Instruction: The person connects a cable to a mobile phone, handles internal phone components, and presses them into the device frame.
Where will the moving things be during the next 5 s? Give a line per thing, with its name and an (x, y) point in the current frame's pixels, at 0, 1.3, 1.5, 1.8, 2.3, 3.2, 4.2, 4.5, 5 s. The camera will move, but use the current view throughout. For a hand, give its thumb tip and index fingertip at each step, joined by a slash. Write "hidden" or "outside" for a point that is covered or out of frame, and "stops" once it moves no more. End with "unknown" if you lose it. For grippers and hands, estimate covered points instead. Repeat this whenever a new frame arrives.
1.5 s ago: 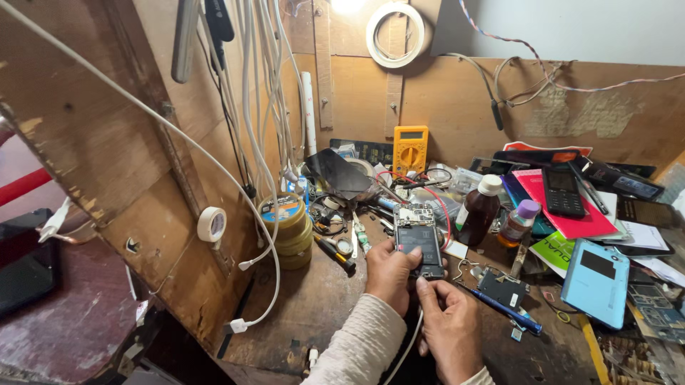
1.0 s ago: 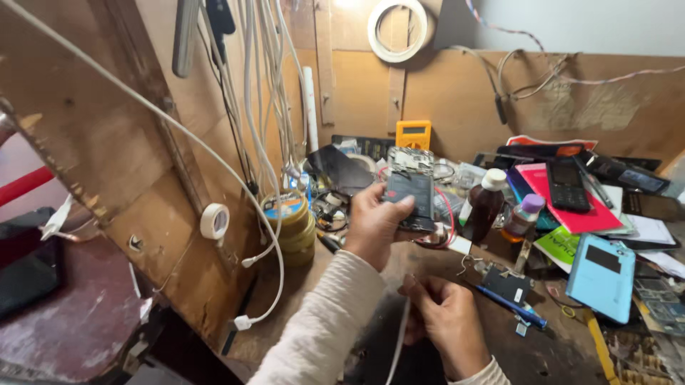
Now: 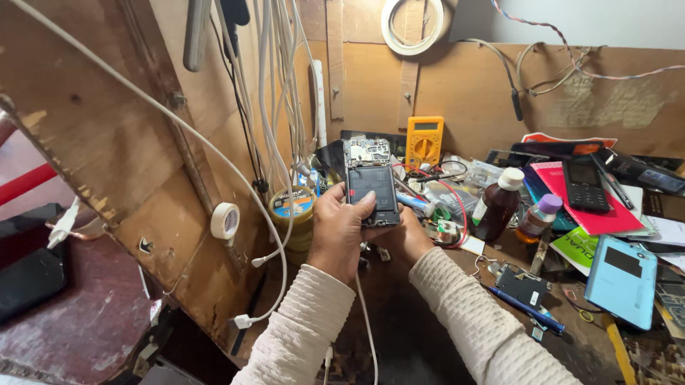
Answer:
opened phone with exposed battery and board: (370, 184) (435, 267) (430, 277) (433, 272) (419, 289) stops
white charging cable: (367, 321) (394, 367) (394, 367) (380, 381) outside outside outside outside outside
black smartphone: (30, 262) (30, 262) (30, 262) (30, 262) (30, 262) (30, 262) (46, 227) (41, 248) (6, 344)
left hand: (373, 193)/(375, 185) (430, 276)/(433, 263) (424, 282)/(415, 264) (422, 282)/(408, 268) (376, 281)/(360, 261) outside (79, 257)/outside (11, 265)/outside outside
right hand: (368, 214)/(363, 206) (458, 310)/(452, 305) (459, 309)/(452, 303) (455, 307)/(450, 303) (426, 298)/(421, 295) (369, 313)/(348, 299) (45, 309)/(72, 329) (55, 321)/(74, 349) (85, 382)/(93, 378)

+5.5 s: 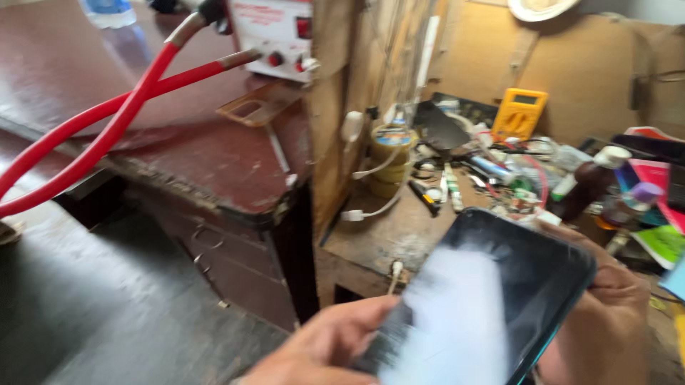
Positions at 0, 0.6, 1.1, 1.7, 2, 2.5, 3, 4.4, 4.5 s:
white charging cable: (460, 267) (564, 238) (532, 220) (539, 223) (538, 222) (540, 211) (549, 276) (259, 279) (259, 274)
black smartphone: (482, 305) (488, 197) (488, 196) (493, 190) (494, 187) (504, 172) (505, 180) (221, 168) (222, 164)
left hand: outside/(434, 320) (483, 161)/(510, 167) (477, 165)/(510, 170) (486, 160)/(520, 168) (492, 157)/(525, 163) (514, 144)/(537, 157) (489, 129)/(534, 149) (199, 180)/(223, 165) (203, 177)/(223, 163)
right hand: (536, 256)/(531, 233) (567, 245)/(571, 236) (537, 225)/(541, 218) (540, 228)/(544, 224) (541, 225)/(542, 220) (541, 210)/(541, 210) (572, 222)/(553, 222) (245, 179)/(248, 162) (242, 180)/(248, 159)

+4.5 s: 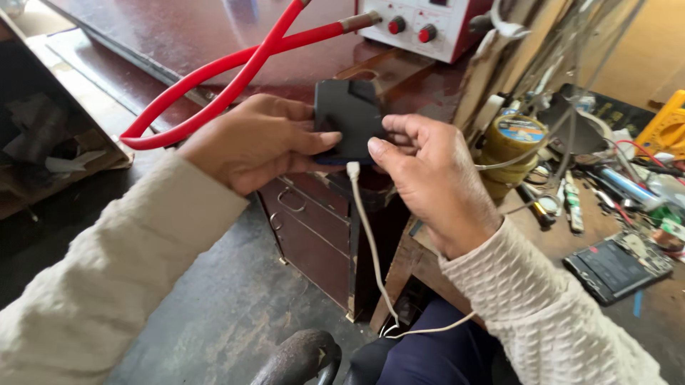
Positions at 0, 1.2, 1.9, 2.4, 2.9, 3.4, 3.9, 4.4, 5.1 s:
opened phone with exposed battery and board: (619, 266) (619, 266) (619, 266) (619, 266) (643, 267) (668, 267) (644, 266) (633, 268) (630, 270)
white charging cable: (371, 246) (370, 237) (364, 170) (364, 170) hidden hidden hidden hidden hidden
black smartphone: (348, 122) (353, 120) (370, 127) stops
left hand: (333, 132)/(349, 121) (336, 162)/(328, 150) (324, 168)/(327, 125) outside outside (674, 296)/(641, 231) (673, 261)/(656, 233) (651, 260)/(651, 227) (648, 262)/(643, 228)
right hand: (371, 143)/(376, 121) (360, 149)/(380, 120) (372, 179)/(379, 146) outside outside outside outside outside outside

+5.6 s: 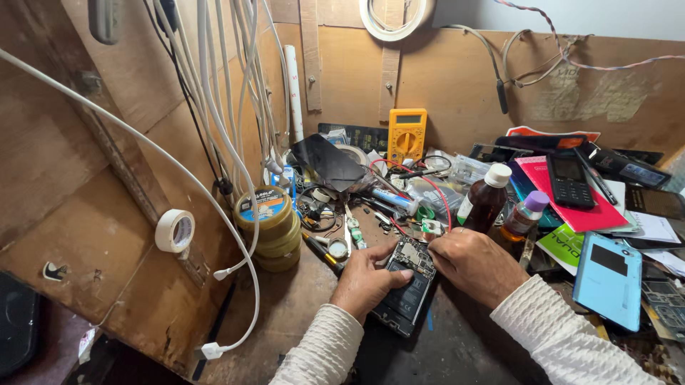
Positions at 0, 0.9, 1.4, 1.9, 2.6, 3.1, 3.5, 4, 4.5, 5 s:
dark flat phone cover plate: (527, 294) (527, 294) (527, 294) (527, 294) (527, 294) (513, 276) (504, 275) (504, 275) (504, 275) hidden
pry blade with yellow and white handle: hidden hidden hidden hidden (536, 312) (523, 302) (545, 290) (532, 285) (520, 259) (490, 238)
blue screwdriver: (502, 305) (502, 305) (502, 305) (502, 305) (502, 305) (502, 305) (502, 305) (502, 305) (507, 286) hidden
left hand: (411, 277)/(408, 242) (411, 277)/(411, 254) (411, 274)/(409, 247) (413, 276)/(410, 251) (413, 274)/(410, 251) (411, 274)/(410, 255) (412, 273)/(412, 253) (409, 272)/(408, 269) (409, 274)/(407, 269) (408, 274)/(405, 264)
right hand: (432, 257)/(439, 255) (454, 239)/(451, 229) (496, 306)/(502, 295) (489, 306)/(496, 299) (555, 313)/(561, 314) (519, 304)/(537, 316) (556, 300)/(566, 290) (533, 303)/(539, 293) (479, 287)/(535, 279) (450, 271)/(504, 264)

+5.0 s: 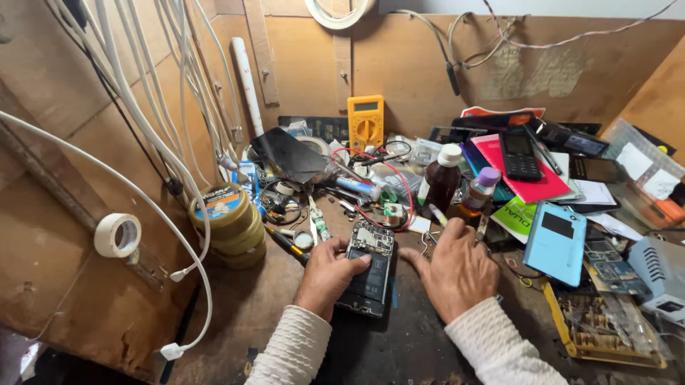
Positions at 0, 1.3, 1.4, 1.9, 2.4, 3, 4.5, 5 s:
opened phone with exposed battery and board: (367, 268) (375, 274) (374, 274) (374, 274) (372, 273) (371, 272) (383, 239) (368, 240)
pry blade with yellow and white handle: (439, 216) (429, 232) (425, 228) (418, 231) (414, 228) (422, 232) hidden hidden
left hand: (366, 259)/(363, 249) (375, 259)/(374, 223) (374, 258)/(372, 224) (372, 260)/(372, 223) (370, 262)/(372, 224) (369, 258)/(363, 226) (362, 242)/(360, 228) (347, 224)/(334, 210)
right hand: (405, 251)/(453, 239) (431, 236)/(440, 232) (427, 232)/(435, 229) (411, 231)/(417, 224) (412, 231)/(416, 222) (422, 234)/(424, 235) (420, 248)/(425, 256) (425, 248)/(430, 248)

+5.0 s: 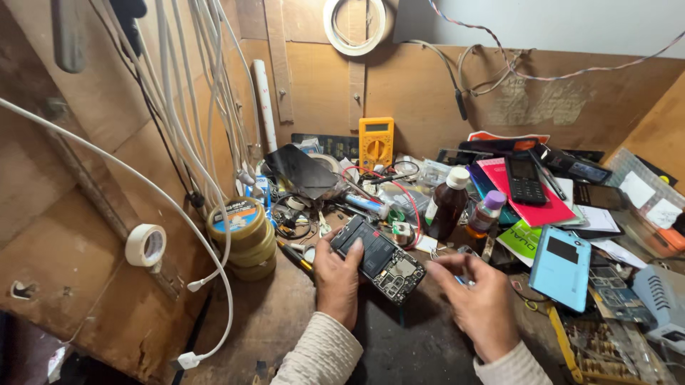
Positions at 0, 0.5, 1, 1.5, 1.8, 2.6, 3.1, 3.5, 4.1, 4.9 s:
pry blade with yellow and white handle: hidden (445, 263) (447, 271) (440, 274) (430, 282) (432, 287) (433, 286) (434, 284) (436, 282) (431, 284)
right hand: (434, 269)/(439, 269) (423, 264)/(426, 269) (420, 277)/(425, 273) (417, 276)/(425, 270) (417, 288)/(425, 280) (425, 297)/(419, 270) (425, 274)/(423, 267) (456, 257)/(444, 264) (438, 282)/(440, 272) (434, 284)/(437, 279)

